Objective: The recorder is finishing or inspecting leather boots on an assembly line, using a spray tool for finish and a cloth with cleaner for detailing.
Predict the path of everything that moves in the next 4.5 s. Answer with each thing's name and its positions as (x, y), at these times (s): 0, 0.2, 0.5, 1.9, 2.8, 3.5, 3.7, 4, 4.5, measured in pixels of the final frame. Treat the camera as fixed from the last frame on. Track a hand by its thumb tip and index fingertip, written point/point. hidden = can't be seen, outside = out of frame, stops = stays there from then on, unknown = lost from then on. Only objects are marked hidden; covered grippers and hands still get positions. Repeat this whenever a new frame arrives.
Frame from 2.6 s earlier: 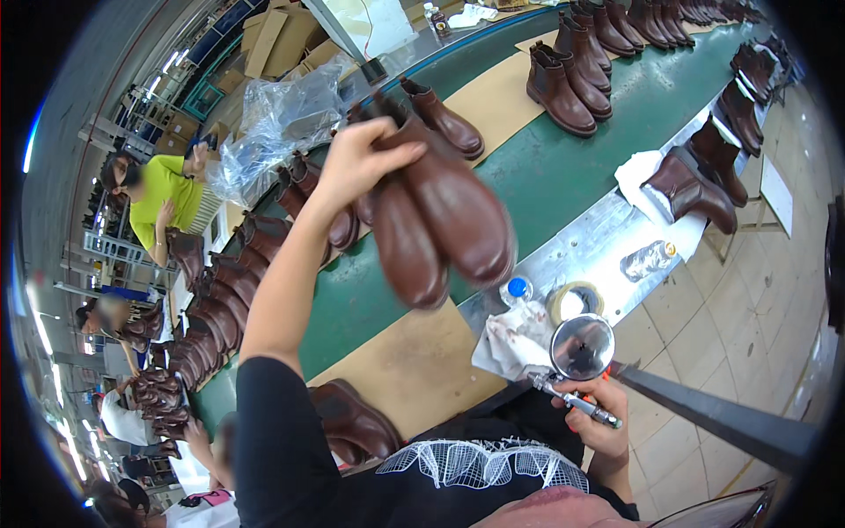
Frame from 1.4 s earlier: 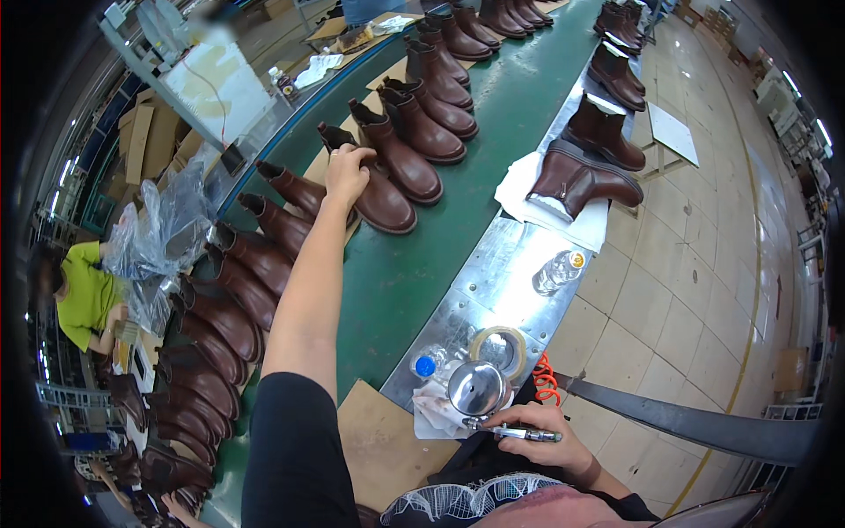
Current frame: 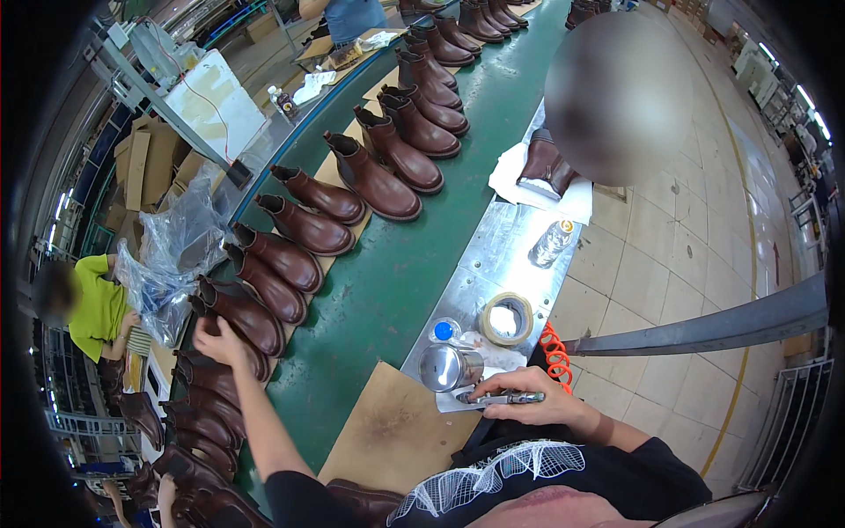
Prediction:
metal spray gun with cup: (465, 380) (456, 385) (456, 384) (512, 431) (502, 443) (519, 444) (546, 437) (562, 440) (567, 455)
brown leather ankle boot: (248, 318) (248, 318) (250, 320) (397, 473) (391, 426) (388, 421) (411, 410) (405, 412) (395, 427)
brown leather ankle boot: (246, 359) (246, 359) (242, 355) (380, 525) outside stops
left hand: (218, 321)/(201, 323) (220, 319)/(195, 308) (233, 312)/(207, 294) (363, 482)/(349, 476) (392, 459)/(426, 431) (428, 465)/(428, 434) (457, 465)/(439, 432) (469, 470)/(402, 445) (468, 482)/(397, 460)
right hand: (488, 415)/(476, 399) (482, 415)/(470, 399) (481, 416)/(470, 401) (532, 454)/(518, 442) (524, 465)/(512, 453) (536, 474)/(519, 453) (549, 474)/(531, 447) (560, 476)/(542, 450) (569, 484)/(549, 466)

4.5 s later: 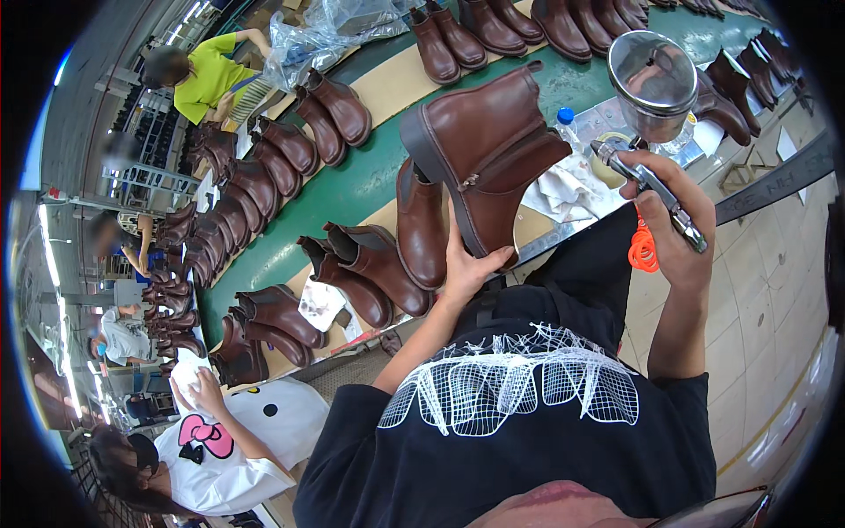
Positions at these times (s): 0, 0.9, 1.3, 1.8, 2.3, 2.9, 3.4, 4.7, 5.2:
metal spray gun with cup: (650, 132) (532, 166) (538, 192) (541, 201) (565, 178) (571, 156) (584, 147) (616, 138) (596, 146)
brown leather ankle boot: (486, 152) (452, 222) (453, 220) (441, 220) (448, 227) (462, 238) (450, 208) (416, 91) (398, 50)
left hand: (510, 251)/(461, 196) (410, 247)/(484, 254) (404, 238)/(483, 257) (390, 244)/(475, 264) (398, 245)/(475, 284) (404, 257)/(480, 286) (408, 233)/(482, 242) (376, 110)/(444, 105) (387, 65)/(411, 71)
right hand: (641, 190)/(628, 160) (542, 252)/(541, 209) (550, 277)/(551, 236) (553, 273)/(554, 239) (571, 242)/(571, 217) (571, 227)/(570, 196) (588, 204)/(580, 185) (612, 184)/(601, 165) (599, 181)/(586, 168)

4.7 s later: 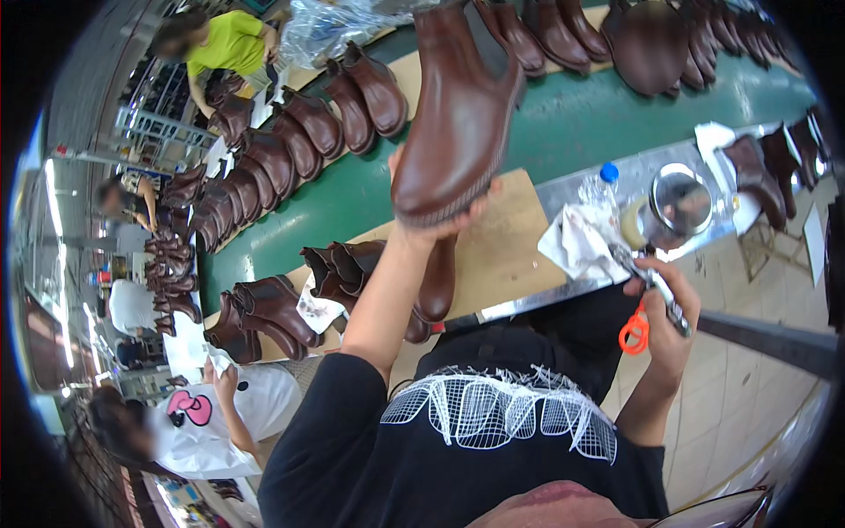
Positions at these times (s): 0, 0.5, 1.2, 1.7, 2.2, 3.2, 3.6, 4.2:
metal spray gun with cup: (664, 238) (639, 228) (610, 256) (572, 295) (582, 296) (518, 269) (507, 288) (463, 320)
brown leather ankle boot: (456, 119) (439, 45) (455, 87) stops
brown leather ankle boot: (440, 275) (440, 275) (440, 275) (448, 252) (447, 256) (410, 289) (409, 288) (392, 293)
left hand: (406, 135)/(486, 145) (424, 62)/(449, 71) (396, 114)/(387, 107) (449, 227)/(439, 221) (436, 231)/(453, 228) (459, 306)/(440, 265) stops
right hand: (644, 287)/(640, 262) (632, 270)/(622, 250) (603, 306)/(594, 283) (566, 343)/(566, 319) (576, 344)/(576, 320) (506, 349)/(515, 311) (498, 365)/(508, 326) (469, 398)/(477, 357)

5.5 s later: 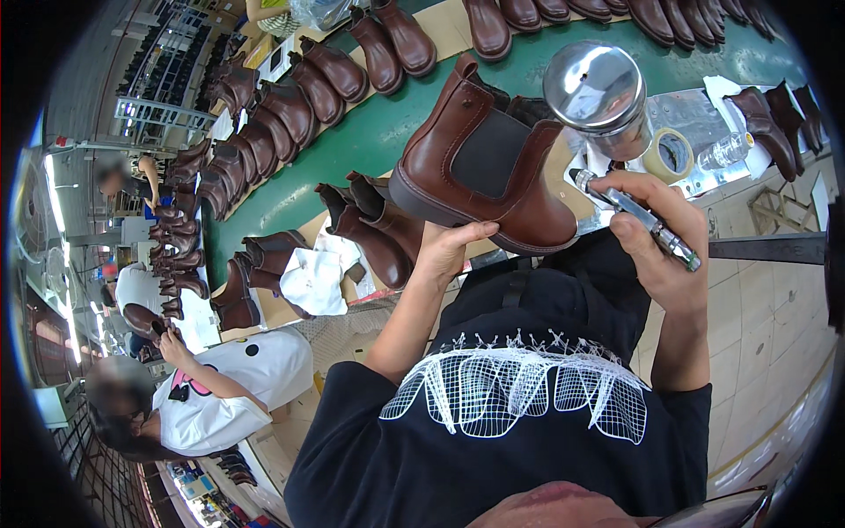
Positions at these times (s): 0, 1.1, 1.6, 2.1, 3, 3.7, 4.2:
metal spray gun with cup: (610, 143) (629, 140) (641, 145) (544, 157) (577, 139) (632, 145) (598, 110)
brown leather ankle boot: (482, 165) (447, 193) (476, 164) (446, 149) (453, 154) (468, 112) (461, 32)
left hand: (494, 229)/(477, 179) (458, 195)/(484, 204) (447, 186)/(459, 166) (487, 207)/(460, 171) (475, 201)/(455, 173) (422, 112)/(451, 104) (456, 61)/(452, 74)
right hand: (606, 222)/(607, 193) (629, 203)/(621, 178) (626, 223)/(620, 189) (545, 255)/(550, 213) (570, 223)/(567, 186) (633, 203)/(616, 183) (605, 151)/(594, 139)

